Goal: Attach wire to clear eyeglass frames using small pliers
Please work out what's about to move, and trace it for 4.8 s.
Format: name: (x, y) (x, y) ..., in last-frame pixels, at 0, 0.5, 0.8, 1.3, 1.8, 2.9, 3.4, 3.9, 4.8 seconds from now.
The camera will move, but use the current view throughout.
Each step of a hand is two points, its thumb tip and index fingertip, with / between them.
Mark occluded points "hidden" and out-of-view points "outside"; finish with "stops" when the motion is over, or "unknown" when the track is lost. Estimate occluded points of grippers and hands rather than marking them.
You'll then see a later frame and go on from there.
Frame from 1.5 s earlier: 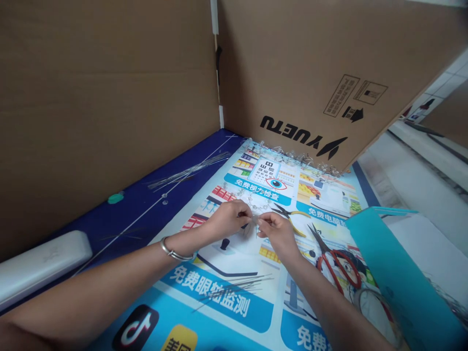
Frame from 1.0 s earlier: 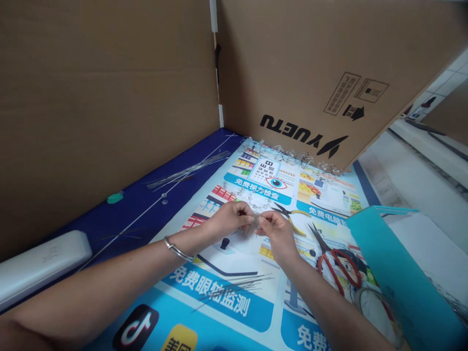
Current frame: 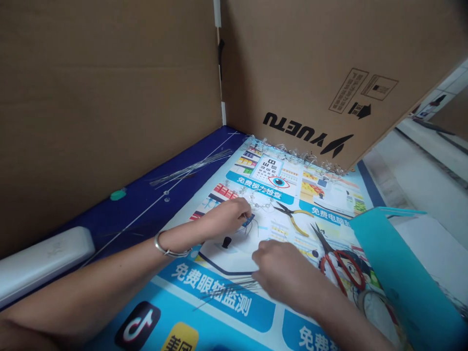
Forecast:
clear plastic piece with thin wires: (252, 216) (253, 217) (255, 224) (253, 240) (259, 236) (258, 226) (258, 224) (256, 218) (259, 219)
left hand: (245, 216)/(249, 220) (250, 218)/(249, 220) (252, 225)/(255, 231) (241, 252)/(244, 257) (245, 241)/(240, 240) (247, 231)/(245, 235) (246, 229)/(246, 233) (244, 217)/(246, 221) (258, 217)/(256, 216)
right hand: (259, 269)/(261, 270) (254, 282)/(251, 282) (266, 262)/(264, 265) (272, 259)/(268, 260) (277, 244)/(271, 244) (272, 236)/(267, 239) (271, 233)/(265, 236) (264, 224)/(260, 220) (266, 217)/(266, 216)

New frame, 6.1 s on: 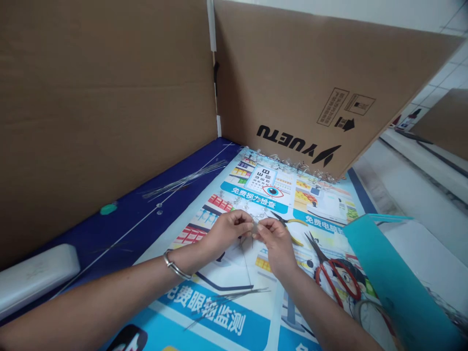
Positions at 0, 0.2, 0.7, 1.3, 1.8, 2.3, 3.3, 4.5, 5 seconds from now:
clear plastic piece with thin wires: (255, 229) (255, 229) (256, 229) (246, 217) (243, 218) (241, 219) (251, 249) (251, 252) (251, 253)
left hand: (253, 225)/(252, 225) (253, 225)/(252, 225) (254, 225)/(253, 224) (242, 217)/(244, 215) (236, 221)/(242, 223) (238, 223)/(239, 226) (238, 255)/(235, 261) stops
right hand: (262, 226)/(261, 225) (261, 226)/(261, 225) (261, 225)/(261, 224) (258, 236)/(256, 240) (257, 276)/(251, 276) (262, 269)/(257, 270) (264, 267)/(262, 272) (263, 266)/(262, 270) (266, 263)/(268, 266)

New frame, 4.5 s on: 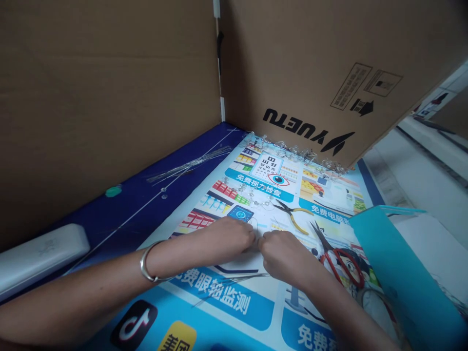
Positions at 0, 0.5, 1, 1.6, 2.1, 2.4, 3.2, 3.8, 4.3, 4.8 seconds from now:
clear plastic piece with thin wires: (258, 239) (258, 240) (259, 240) (259, 241) (259, 242) (261, 242) (258, 234) (259, 228) (259, 224) (259, 220)
left hand: (246, 241)/(243, 246) (244, 242)/(243, 246) (248, 241)/(245, 246) (243, 244)/(245, 249) (241, 244)/(244, 252) (241, 241)/(245, 249) (242, 236)/(247, 240) (251, 233)/(248, 238) (250, 231)/(249, 236) (249, 225)/(250, 227)
right hand: (270, 253)/(269, 257) (273, 250)/(275, 253) (271, 250)/(270, 255) (276, 252)/(272, 259) (274, 254)/(270, 257) (276, 253)/(272, 255) (271, 247)/(269, 252) (267, 240)/(262, 245) (268, 235)/(265, 241) (267, 228)/(261, 232)

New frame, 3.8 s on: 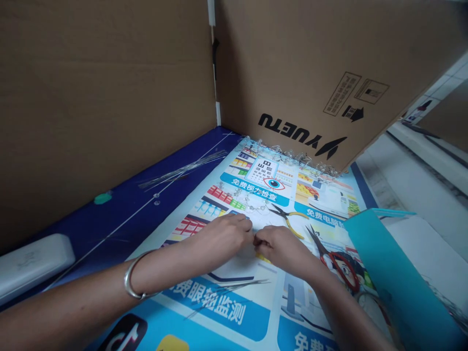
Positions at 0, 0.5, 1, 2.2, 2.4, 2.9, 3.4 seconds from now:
clear plastic piece with thin wires: (254, 234) (253, 230) (253, 225) stops
left hand: (245, 240)/(242, 245) (244, 237)/(243, 243) (244, 231)/(244, 233) (251, 221)/(250, 223) stops
right hand: (262, 246)/(257, 251) (262, 241)/(259, 247) (261, 233)/(256, 238) (259, 221)/(259, 222) stops

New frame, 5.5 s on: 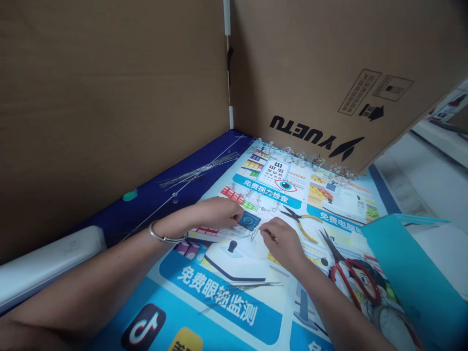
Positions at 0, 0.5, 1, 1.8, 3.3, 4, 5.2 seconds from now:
clear plastic piece with thin wires: (253, 224) (255, 224) (256, 223) (253, 225) (243, 224) (248, 230) (254, 207)
left hand: (235, 221)/(235, 224) (241, 222)/(241, 227) (241, 221)/(240, 227) (239, 227)/(242, 228) (233, 231)/(241, 227) (241, 236)/(242, 240) (257, 205)/(253, 209)
right hand: (266, 231)/(259, 231) (268, 230)/(262, 229) (269, 227)/(264, 226) (261, 236)/(255, 227) (297, 228)/(300, 213) (303, 226)/(305, 218) (293, 216)/(294, 207)

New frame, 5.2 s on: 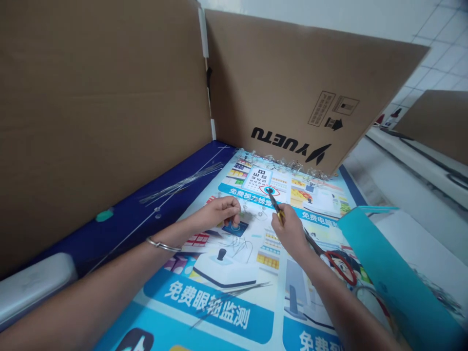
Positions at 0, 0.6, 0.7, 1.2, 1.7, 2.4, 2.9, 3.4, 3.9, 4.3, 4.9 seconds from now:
yellow-handled small pliers: (279, 211) (272, 229) (272, 229) (289, 231) (325, 229) (256, 213) (265, 217) (261, 216) stops
clear plastic piece with thin wires: (241, 212) (233, 200) (233, 200) (233, 202) (237, 203) (245, 213) (254, 207) (242, 204) (243, 206) stops
left hand: (242, 209)/(240, 214) (231, 196)/(232, 198) (230, 195)/(231, 198) (230, 197)/(233, 199) (234, 202)/(236, 205) (244, 208)/(249, 210) (250, 195)/(253, 200) (242, 193)/(242, 202) (244, 197)/(244, 206) stops
right hand: (276, 216)/(277, 209) (280, 236)/(276, 232) (283, 237)/(276, 233) (303, 242)/(295, 236) (330, 239)/(326, 236) (249, 216)/(249, 218) (260, 218)/(259, 219) (265, 221)/(264, 213) stops

